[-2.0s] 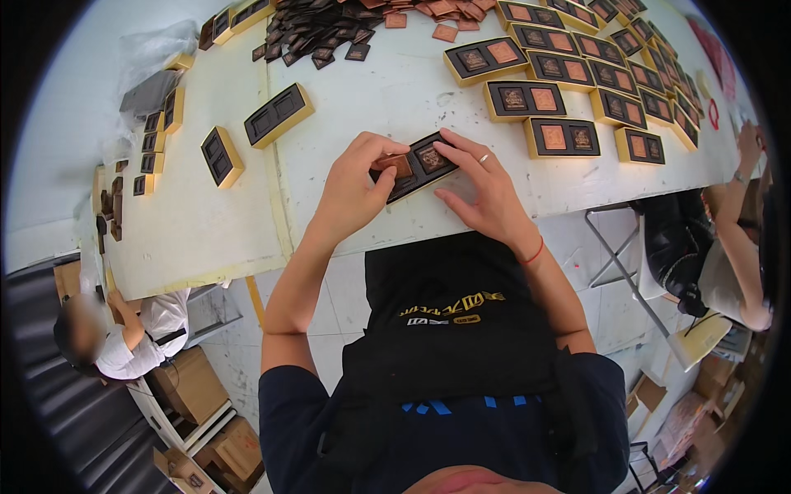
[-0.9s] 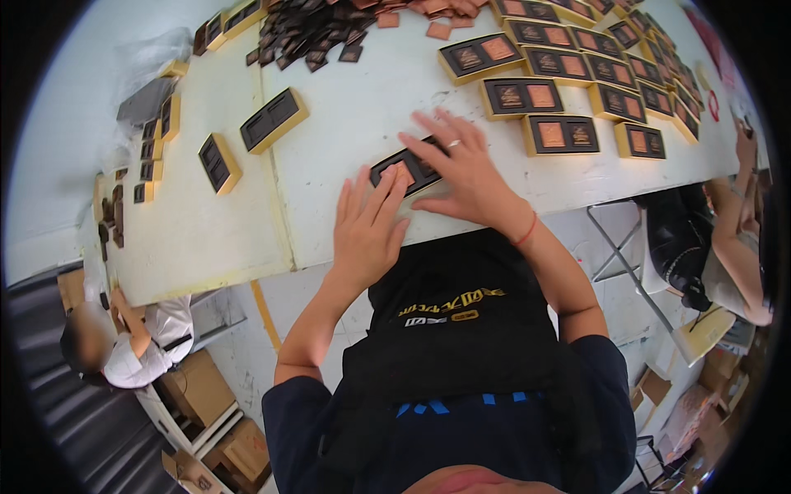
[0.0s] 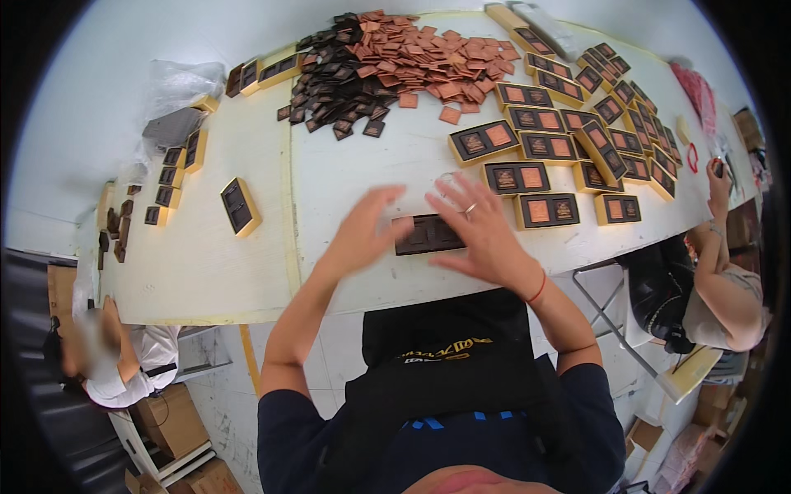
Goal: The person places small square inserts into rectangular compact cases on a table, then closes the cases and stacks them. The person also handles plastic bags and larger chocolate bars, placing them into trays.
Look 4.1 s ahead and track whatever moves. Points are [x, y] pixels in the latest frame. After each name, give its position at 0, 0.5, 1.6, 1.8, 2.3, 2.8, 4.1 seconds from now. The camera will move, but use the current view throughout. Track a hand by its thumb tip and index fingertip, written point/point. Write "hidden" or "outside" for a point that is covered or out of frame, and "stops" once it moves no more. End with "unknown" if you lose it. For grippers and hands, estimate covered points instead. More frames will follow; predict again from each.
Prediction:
copper square chocolate: hidden hidden hidden hidden [444, 115] [441, 216] [446, 239]
left hand: [405, 221]/[396, 183] [354, 131]/[355, 133] [405, 242]/[404, 220] [404, 262]/[410, 236] [443, 124]/[443, 111] [441, 199]/[422, 201] [280, 208]/[244, 192]
right hand: [448, 247]/[444, 191] [441, 256]/[440, 211] [437, 259]/[439, 211] [436, 258]/[439, 211] [430, 272]/[439, 204] [445, 244]/[460, 195] [436, 262]/[429, 218]

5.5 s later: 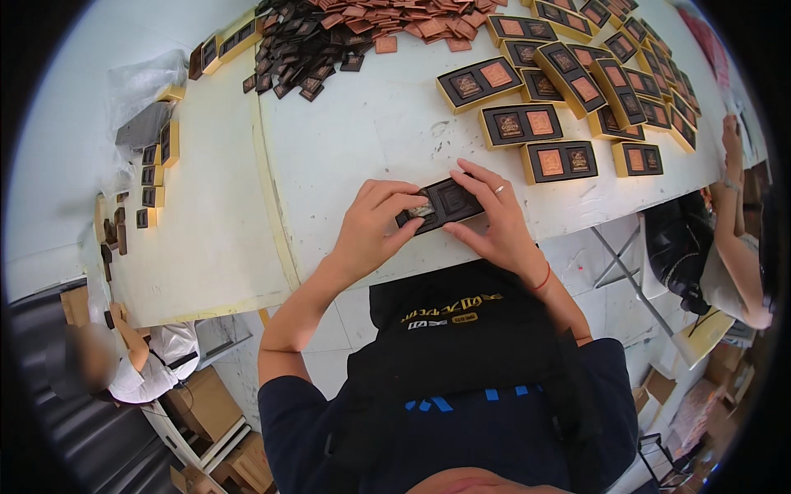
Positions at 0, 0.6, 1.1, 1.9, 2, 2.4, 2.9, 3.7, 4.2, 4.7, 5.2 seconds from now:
gold box with black tray: [439, 205] [439, 203] [441, 204] [442, 200] [443, 200] [442, 200] [441, 203] [552, 125] [553, 117] stops
gold box with black tray: hidden hidden hidden hidden hidden hidden hidden [223, 215] [379, 196] [384, 191] [388, 191]
dark square chocolate: [420, 210] [419, 209] [420, 211] [416, 210] [416, 210] hidden hidden [540, 107] stops
copper square chocolate: hidden hidden [385, 54] [445, 197] [447, 197] [445, 197] [452, 202] [569, 138] [566, 132] stops
dark square chocolate: hidden hidden hidden hidden hidden hidden hidden hidden hidden [335, 147] [376, 192]
left hand: [414, 222]/[420, 197] [422, 244]/[430, 216] [385, 63]/[384, 46] [438, 198]/[429, 200] [439, 200]/[434, 197] [442, 197]/[445, 185] [435, 233]/[442, 209] [217, 191]/[194, 191] [339, 95]/[331, 80] [339, 163]/[308, 117] [370, 198]/[369, 172]
right hand: [451, 227]/[457, 174] [452, 229]/[455, 182] [450, 229]/[463, 165] [449, 227]/[466, 167] [450, 227]/[466, 168] [449, 227]/[465, 169] [450, 229]/[462, 172] [558, 153]/[584, 129] [389, 224]/[368, 155] [400, 214]/[382, 165] [441, 137]/[411, 97]

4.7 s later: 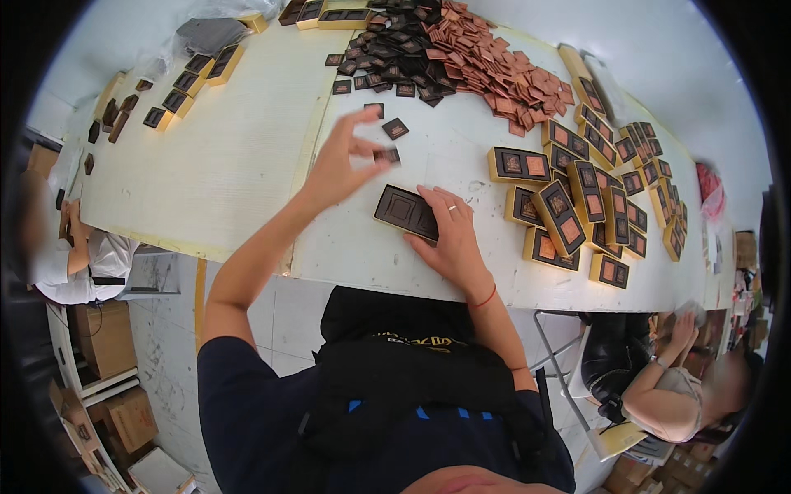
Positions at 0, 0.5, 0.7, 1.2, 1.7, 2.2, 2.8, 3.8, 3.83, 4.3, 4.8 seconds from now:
gold box with black tray: [410, 212] [414, 214] [419, 217] [407, 217] [405, 216] [412, 218] [416, 226] [517, 212] [516, 210] [507, 212] [507, 212]
gold box with black tray: [177, 103] [177, 103] [177, 103] [177, 103] [177, 103] [177, 103] [177, 103] [189, 111] [193, 111] [382, 230] [393, 236]
gold box with black tray: [199, 65] [199, 65] [199, 65] [199, 65] [199, 65] [199, 65] [199, 65] [224, 77] [230, 80] [341, 172] [377, 160]
gold box with black tray: [225, 64] [225, 64] [225, 64] [225, 64] [225, 64] [225, 64] [225, 64] [249, 92] [254, 99] [378, 168] [413, 172]
gold box with black tray: [188, 83] [188, 83] [188, 83] [188, 83] [188, 83] [188, 83] [188, 83] [204, 93] [208, 95] [299, 181] [335, 159]
dark square chocolate: [387, 156] [402, 211] [408, 215] [397, 218] [400, 218] [404, 220] [416, 226] [515, 206] [513, 204] [507, 196] [507, 196]
copper square chocolate: hidden hidden hidden [492, 109] [436, 211] [437, 223] hidden [533, 230] [532, 228] [526, 221] [526, 221]
dark square chocolate: [395, 128] [395, 128] [395, 128] [395, 128] [395, 128] [395, 128] [395, 128] [395, 128] [395, 128] [400, 122] [411, 234]
left hand: [384, 171]/[382, 119] [396, 212]/[406, 191] [404, 213]/[413, 195] [393, 216]/[401, 197] [393, 218]/[401, 200] [395, 219]/[402, 201] [361, 165]/[357, 144] [237, 102]/[219, 81] [244, 109]/[225, 83] [365, 234]/[369, 168] [376, 226]/[404, 163]
right hand: [412, 238]/[422, 190] [481, 192]/[480, 151] [514, 108]/[513, 92] [499, 112]/[492, 102] [437, 219]/[445, 192] [437, 224]/[443, 205] [427, 258]/[436, 220] [512, 227]/[535, 208] [511, 223]/[535, 204] [399, 129]/[408, 116] [427, 231]/[412, 227]

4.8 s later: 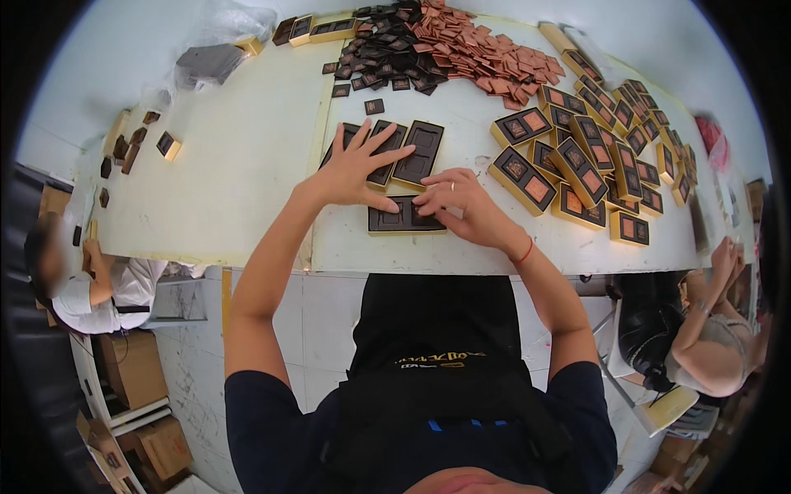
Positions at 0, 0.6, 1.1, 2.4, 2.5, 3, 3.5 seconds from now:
copper square chocolate: hidden hidden [464, 85] [389, 213] stops
dark square chocolate: hidden hidden hidden hidden hidden [424, 72] [383, 159]
left hand: [391, 214]/[409, 151] [393, 200]/[402, 135] [389, 191]/[390, 134] [387, 167]/[382, 125] [374, 146]/[365, 117] [381, 161]/[368, 130] [369, 160]/[380, 140]
right hand: [440, 209]/[424, 206] [486, 123]/[469, 114] [471, 99]/[465, 96] [450, 118]/[440, 106] [441, 84]/[435, 71] [433, 68]/[428, 68] [391, 151]/[384, 147]

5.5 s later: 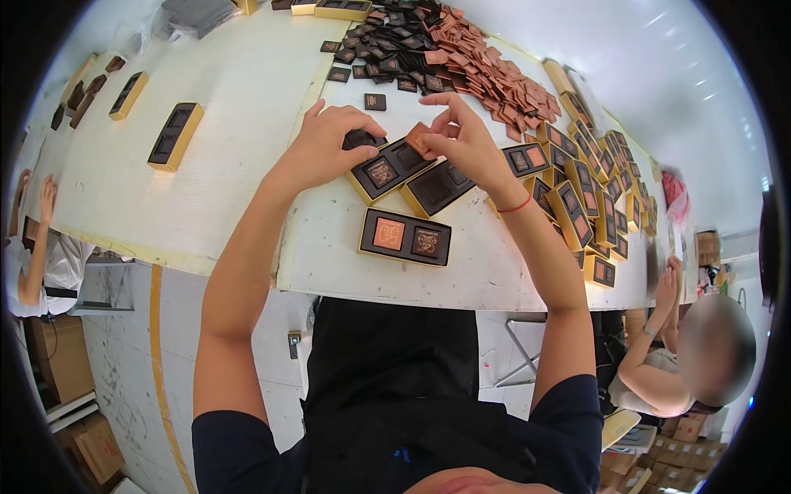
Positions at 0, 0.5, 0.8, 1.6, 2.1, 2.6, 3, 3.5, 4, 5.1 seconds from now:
gold box with black tray: [358, 142] [356, 145] [327, 150] [334, 148] [334, 148] [334, 148] [334, 148] [334, 148] [334, 148] [349, 147]
copper square chocolate: [421, 140] [407, 151] [406, 159] [409, 160] hidden hidden hidden hidden hidden [408, 159]
dark square chocolate: [458, 113] [458, 113] [458, 113] [451, 151] [435, 190] stops
copper square chocolate: hidden hidden hidden hidden hidden [507, 116] [491, 124] [475, 165] [456, 174] [460, 173]
left hand: [370, 154]/[376, 139] [368, 157]/[376, 141] [369, 162]/[392, 147] [385, 169]/[410, 163] [408, 203]/[420, 187] [411, 203]/[418, 193] [412, 206]/[418, 194] [412, 205]/[419, 192] [412, 206]/[420, 194] [358, 118]/[359, 109]
right hand: [424, 134]/[421, 124] [413, 151]/[418, 142] [411, 157]/[416, 150] [465, 154]/[456, 146] [459, 215]/[439, 200] [497, 116]/[506, 109] [498, 122]/[492, 111] [480, 172]/[477, 160] [488, 194]/[470, 177] [425, 100]/[423, 87]

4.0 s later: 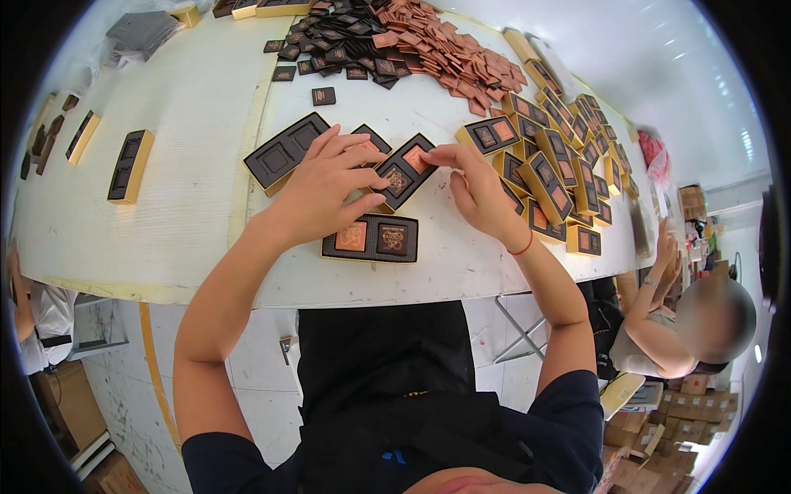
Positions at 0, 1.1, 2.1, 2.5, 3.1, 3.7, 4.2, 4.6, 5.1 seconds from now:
gold box with black tray: [130, 165] [130, 165] [130, 165] [130, 165] [130, 165] [130, 165] [248, 115] [250, 118] [266, 116]
copper square chocolate: hidden [372, 98] [317, 136] [319, 136] hidden hidden [307, 141] stops
dark square chocolate: [323, 96] [323, 96] [325, 94] [328, 73] [263, 149] [262, 164] stops
left hand: [374, 201]/[381, 187] [306, 116]/[306, 107] [275, 96]/[278, 97] [315, 133]/[302, 125] [264, 86]/[269, 85] [172, 101]/[157, 100] [239, 102]/[223, 79] [238, 145]/[230, 96] [251, 136]/[243, 100]
right hand: [455, 176]/[433, 161] [375, 87]/[371, 73] [333, 95]/[329, 84] [342, 65]/[332, 70] [287, 136]/[270, 126] [292, 153]/[284, 153] [332, 71]/[325, 60] [322, 70]/[324, 67] [298, 63]/[297, 58]

